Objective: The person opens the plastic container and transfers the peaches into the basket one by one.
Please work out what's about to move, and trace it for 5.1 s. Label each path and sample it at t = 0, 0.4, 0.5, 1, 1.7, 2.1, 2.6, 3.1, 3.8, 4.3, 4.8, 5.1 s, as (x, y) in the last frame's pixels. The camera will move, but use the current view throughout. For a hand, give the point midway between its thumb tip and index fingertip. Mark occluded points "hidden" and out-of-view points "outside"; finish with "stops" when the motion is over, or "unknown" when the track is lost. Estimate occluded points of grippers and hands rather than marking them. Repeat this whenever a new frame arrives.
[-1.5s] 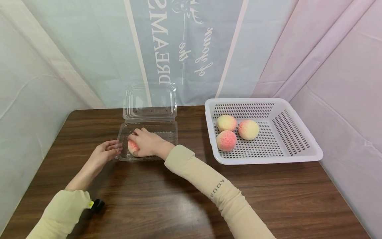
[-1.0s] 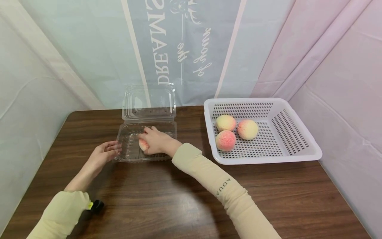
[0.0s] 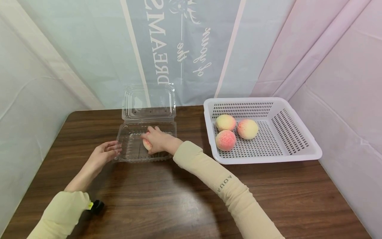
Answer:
pink and yellow peach: (150, 143) (149, 140) (149, 139) (150, 136) (152, 130) (154, 126) (156, 122) (159, 119) (161, 115) (162, 113) stops
right hand: (145, 146) (145, 145) (145, 145) (147, 141) (150, 137) (151, 133) (155, 126) (159, 123) (160, 119) (162, 117) stops

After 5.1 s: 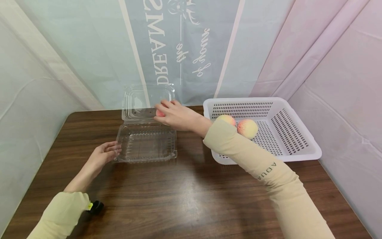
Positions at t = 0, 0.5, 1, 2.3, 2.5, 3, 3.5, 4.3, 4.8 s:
pink and yellow peach: (165, 113) (169, 113) (175, 113) (191, 109) (193, 108) (198, 107) (205, 104) (213, 102) (218, 100)
right hand: (163, 118) (168, 118) (174, 116) (189, 114) (191, 113) (196, 111) (204, 109) (212, 106) (215, 104)

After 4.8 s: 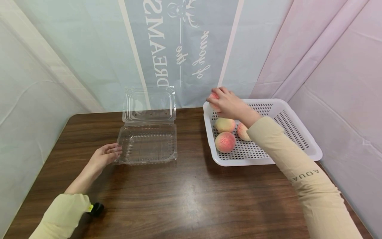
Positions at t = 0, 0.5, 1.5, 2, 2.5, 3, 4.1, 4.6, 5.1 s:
pink and yellow peach: (218, 102) (223, 101) (234, 101) (239, 102) (243, 102) (248, 103) (258, 108) (261, 111) (263, 115)
right hand: (215, 106) (222, 105) (232, 104) (236, 104) (242, 103) (246, 104) (257, 109) (260, 112) (262, 116)

